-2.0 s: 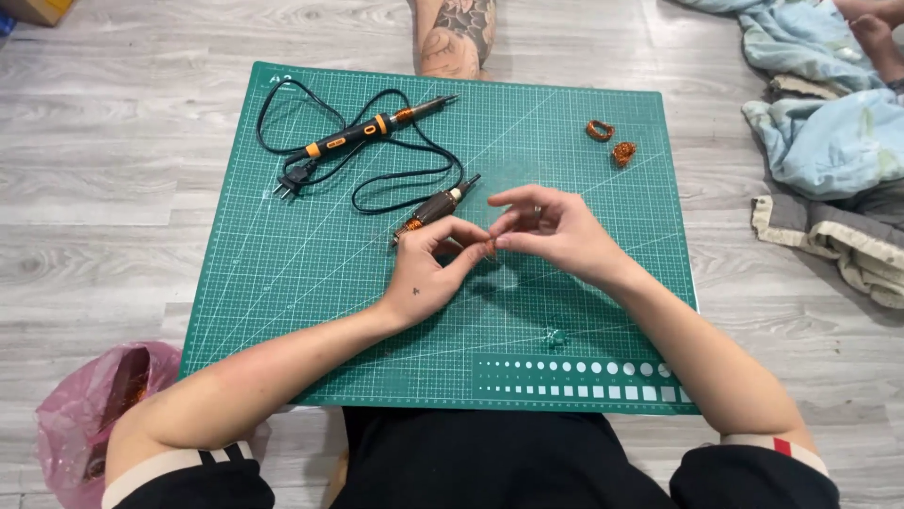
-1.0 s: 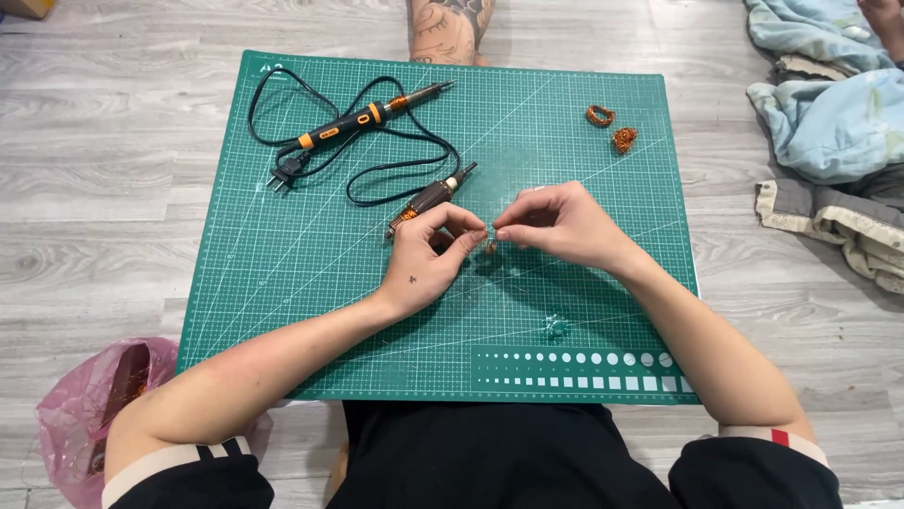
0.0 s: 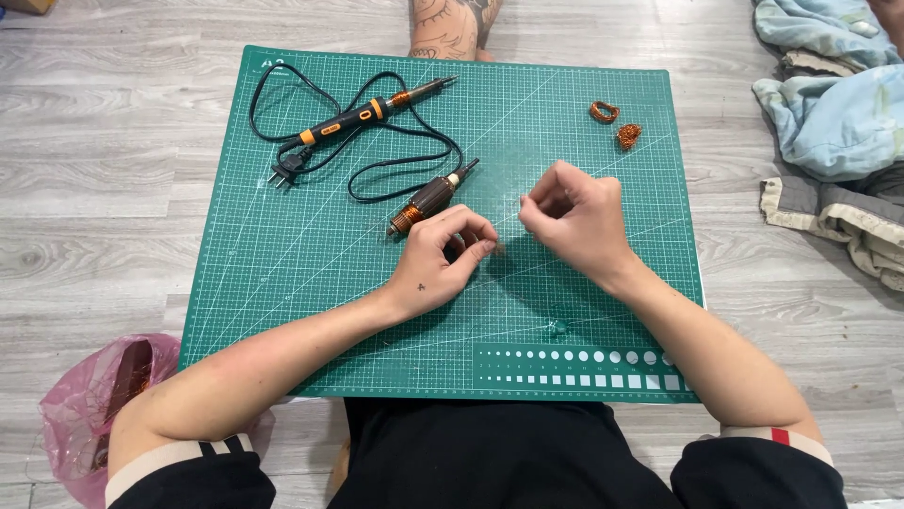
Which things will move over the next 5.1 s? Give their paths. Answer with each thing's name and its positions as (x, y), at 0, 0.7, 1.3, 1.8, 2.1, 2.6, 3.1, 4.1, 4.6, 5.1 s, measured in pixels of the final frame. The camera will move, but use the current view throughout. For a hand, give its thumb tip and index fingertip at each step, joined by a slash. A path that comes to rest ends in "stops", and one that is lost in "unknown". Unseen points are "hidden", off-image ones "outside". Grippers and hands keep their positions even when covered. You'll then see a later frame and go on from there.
thin copper wire strand: (501, 240) (486, 227) (502, 221) (497, 198) hidden hidden hidden (486, 235) (500, 228) (497, 225)
left hand: (492, 239)/(497, 238) (479, 222)/(481, 216) (493, 226)/(505, 207) (462, 183)/(455, 188) (451, 160)/(437, 171) (457, 182)/(471, 184) (467, 199)/(484, 208) (482, 227)/(495, 222) (489, 240)/(485, 204) (489, 230)/(480, 189)
right hand: (520, 196)/(532, 208) (542, 172)/(555, 137) (513, 215)/(508, 216) (544, 188)/(530, 190) (552, 179)/(521, 183) (543, 195)/(508, 161) (537, 194)/(519, 189) (496, 229)/(496, 223) (527, 216)/(512, 219) (524, 215)/(507, 220)

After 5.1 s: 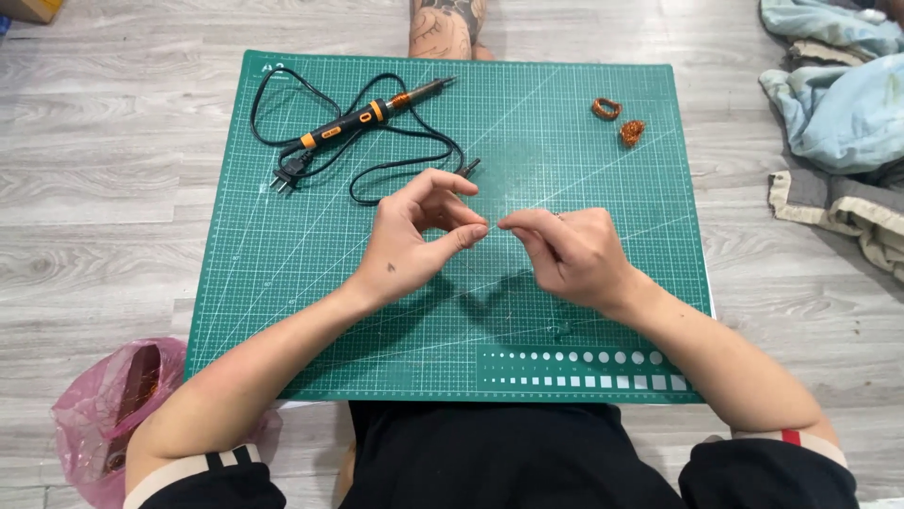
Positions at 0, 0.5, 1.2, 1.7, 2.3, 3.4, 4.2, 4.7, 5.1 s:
thin copper wire strand: (493, 226) (487, 220) (478, 212) (458, 194) (489, 227) (491, 230) (484, 215) (473, 220) (466, 244)
left hand: (486, 232)/(475, 191) (457, 203)/(475, 208) (436, 182)/(454, 192) (443, 191)/(458, 179) (461, 226)/(484, 220) (467, 238)/(491, 216) (448, 192)/(452, 175) (453, 201)/(462, 188) (455, 195)/(452, 189)
right hand: (520, 216)/(503, 222) (521, 218)/(501, 225) (529, 216)/(506, 223) (551, 162)/(551, 130) (503, 220)/(503, 222) (511, 211)/(512, 219) (508, 219)/(510, 222) (503, 232)/(499, 234) (476, 262)/(465, 254)

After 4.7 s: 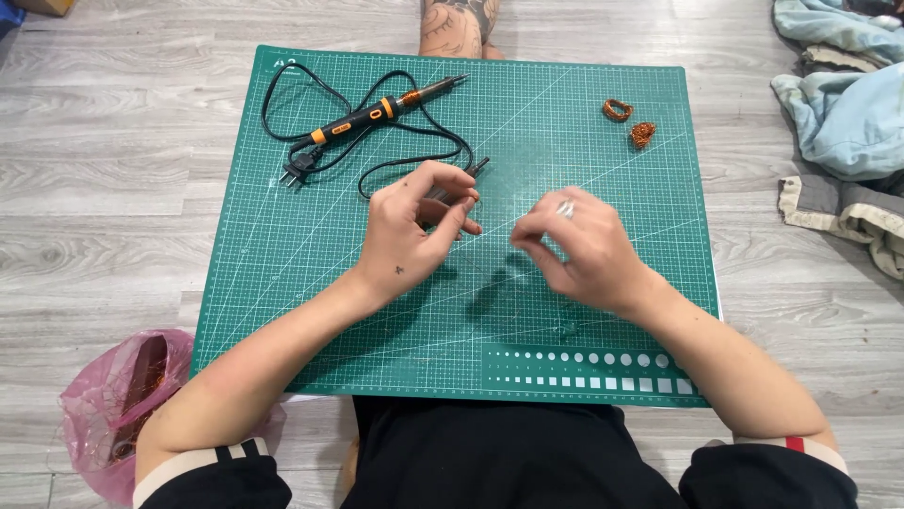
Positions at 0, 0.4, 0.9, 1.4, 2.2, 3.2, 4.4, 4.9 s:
thin copper wire strand: (483, 216) (476, 241) (484, 230) (503, 197) (507, 186) hidden (510, 225) (520, 201)
left hand: (464, 197)/(473, 184) (466, 191)/(463, 185) (479, 205)/(461, 199) (465, 203)/(475, 206) (454, 188)/(466, 178) (422, 155)/(434, 161) (488, 228)/(476, 236) (466, 203)/(466, 206)
right hand: (513, 229)/(510, 232) (485, 259)/(474, 251) (492, 247)/(486, 242) (549, 188)/(532, 185) (569, 178)/(550, 179) (578, 185)/(568, 186) (542, 197)/(527, 198) (586, 159)/(562, 160)

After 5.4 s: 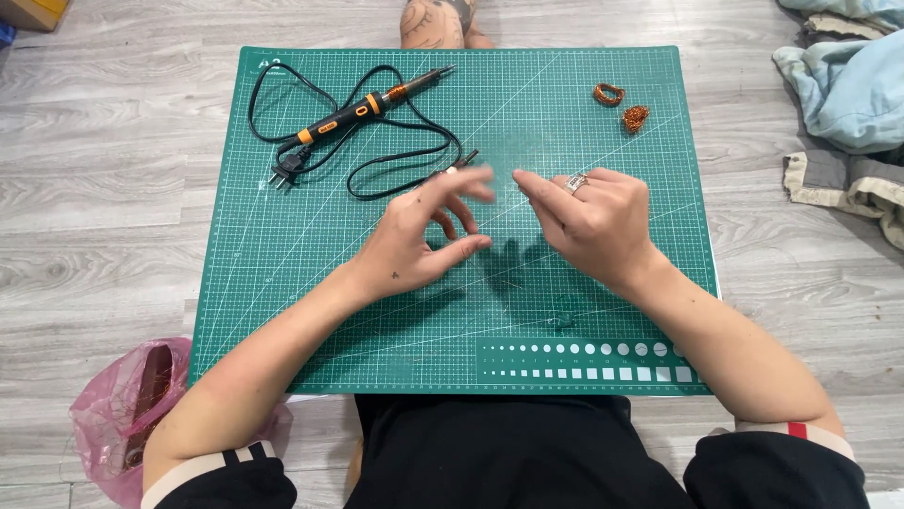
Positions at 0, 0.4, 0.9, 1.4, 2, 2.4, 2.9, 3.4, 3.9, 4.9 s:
thin copper wire strand: (508, 206) (505, 189) (507, 194) hidden hidden hidden hidden hidden hidden hidden
left hand: (485, 235)/(490, 170) (465, 197)/(471, 193) (466, 200)/(459, 188) (459, 187)/(462, 183) (501, 279)/(525, 281) (520, 301)/(521, 315) (524, 336)/(549, 333) (541, 355)/(558, 351) (532, 352)/(552, 349) (534, 329)/(552, 327)
right hand: (540, 175)/(519, 177) (554, 159)/(538, 156) (565, 147)/(551, 148) (577, 149)/(555, 146) (586, 165)/(565, 171) (583, 174)/(559, 176) (572, 185)/(556, 169) (567, 186)/(550, 171) (567, 181)/(550, 163) (563, 185)/(543, 162)

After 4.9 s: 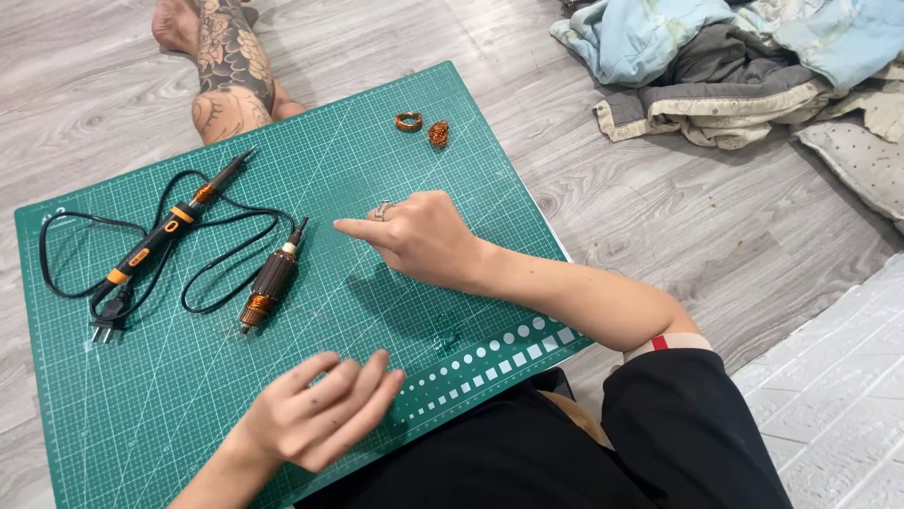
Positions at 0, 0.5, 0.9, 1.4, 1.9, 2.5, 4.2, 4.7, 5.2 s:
left hand: (386, 378)/(399, 370) (335, 349)/(353, 339) (270, 284)/(278, 257) (226, 275)/(263, 258) (217, 276)/(246, 251) (205, 273)/(224, 262) (232, 296)/(234, 269) (254, 295)/(249, 266) (260, 295)/(246, 265)
right hand: (374, 231)/(343, 219) (384, 230)/(340, 220) (372, 234)/(331, 228) (351, 275)/(313, 299) (358, 248)/(312, 261) (381, 185)/(360, 185) unknown

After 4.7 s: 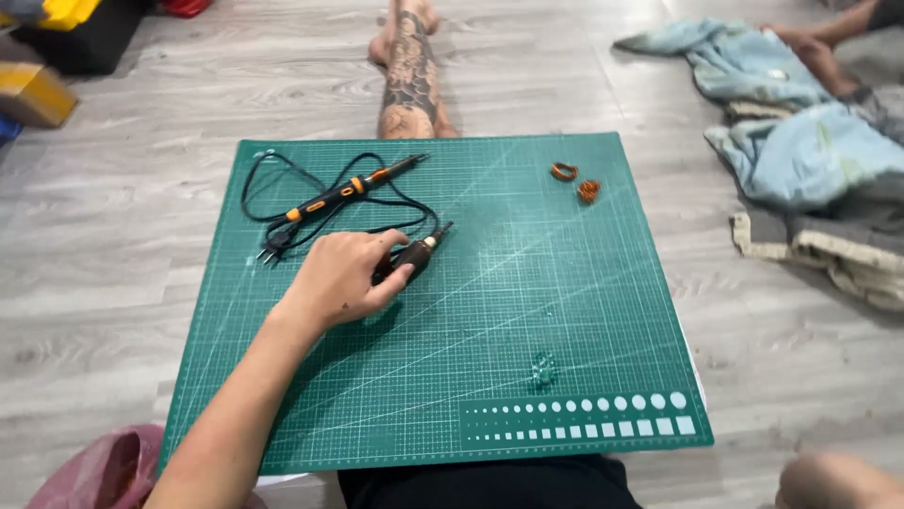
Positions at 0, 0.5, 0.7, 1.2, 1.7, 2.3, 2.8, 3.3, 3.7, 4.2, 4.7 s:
copper-wound motor armature: (411, 259) (403, 260) (402, 257) (407, 259) (411, 266) (444, 287) (458, 344) (458, 364) (446, 317) (449, 277) (416, 261)
left hand: (405, 269)/(403, 244) (411, 271)/(402, 242) (413, 269)/(403, 239) (426, 275)/(407, 241) (421, 280)/(416, 252) (443, 270)/(459, 269) (473, 332)/(491, 335) (478, 330)/(495, 348) (450, 298)/(470, 323) (452, 300)/(455, 246) (432, 263)/(440, 231)

